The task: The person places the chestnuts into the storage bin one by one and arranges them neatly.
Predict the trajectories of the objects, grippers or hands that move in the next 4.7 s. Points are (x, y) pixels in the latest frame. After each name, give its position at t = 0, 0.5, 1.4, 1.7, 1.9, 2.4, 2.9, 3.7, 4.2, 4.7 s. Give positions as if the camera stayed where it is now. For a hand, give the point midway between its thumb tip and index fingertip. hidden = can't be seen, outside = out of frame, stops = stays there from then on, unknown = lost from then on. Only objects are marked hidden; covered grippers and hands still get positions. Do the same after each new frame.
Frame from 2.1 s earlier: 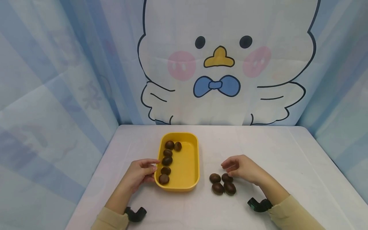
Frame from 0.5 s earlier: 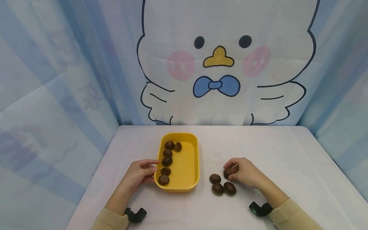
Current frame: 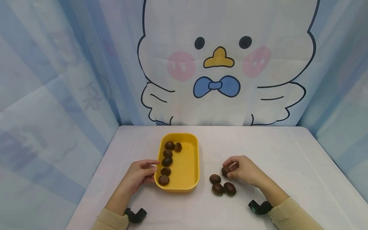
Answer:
brown chestnut: (226, 171) (222, 166) (207, 156) (202, 154) (198, 152) (188, 148) (180, 147) (176, 151) (176, 152) (178, 154)
right hand: (226, 171) (221, 166) (207, 156) (201, 153) (197, 151) (188, 146) (179, 145) (176, 151) (176, 152) (178, 154)

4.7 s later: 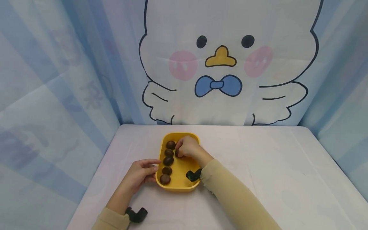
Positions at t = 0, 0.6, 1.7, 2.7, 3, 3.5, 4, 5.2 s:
right hand: (179, 153) (180, 149) (186, 144) (206, 150) (213, 153) (222, 161) (228, 169) (229, 185)

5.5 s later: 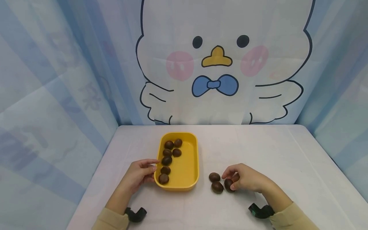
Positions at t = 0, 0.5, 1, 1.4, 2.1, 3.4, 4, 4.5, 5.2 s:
brown chestnut: (229, 185) (229, 181) (224, 173) (219, 167) (206, 159) (179, 157) stops
right hand: (228, 184) (228, 180) (224, 171) (218, 164) (205, 156) (179, 155) (175, 156) stops

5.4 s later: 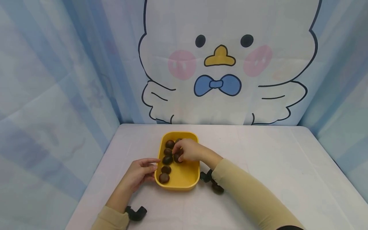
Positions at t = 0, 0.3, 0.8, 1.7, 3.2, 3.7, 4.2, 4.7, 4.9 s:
right hand: (177, 157) (177, 158) (178, 155) (186, 149) (215, 169) (215, 174) (215, 176) (216, 174) (215, 173)

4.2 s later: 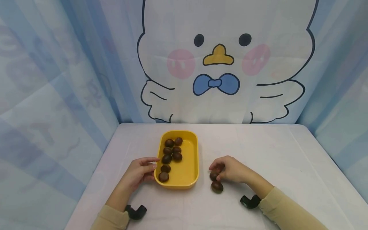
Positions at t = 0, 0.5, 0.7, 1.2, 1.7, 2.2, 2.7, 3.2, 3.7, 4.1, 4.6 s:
brown chestnut: (214, 175) (214, 173) (214, 172) (211, 167) (204, 159) (193, 153) (179, 150) (172, 155) (173, 161) (174, 164) (176, 165)
right hand: (214, 174) (215, 172) (214, 171) (212, 165) (204, 157) (193, 152) (180, 148) (173, 153) (174, 161) (175, 164) (176, 165)

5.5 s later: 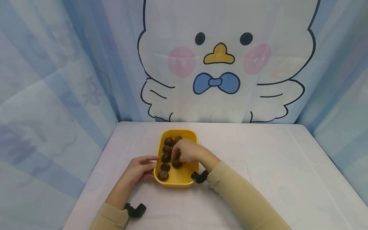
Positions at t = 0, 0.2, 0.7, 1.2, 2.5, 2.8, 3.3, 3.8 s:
right hand: (179, 159) (179, 159) (177, 160) (181, 155) (209, 160) (213, 166) (215, 178) (215, 183)

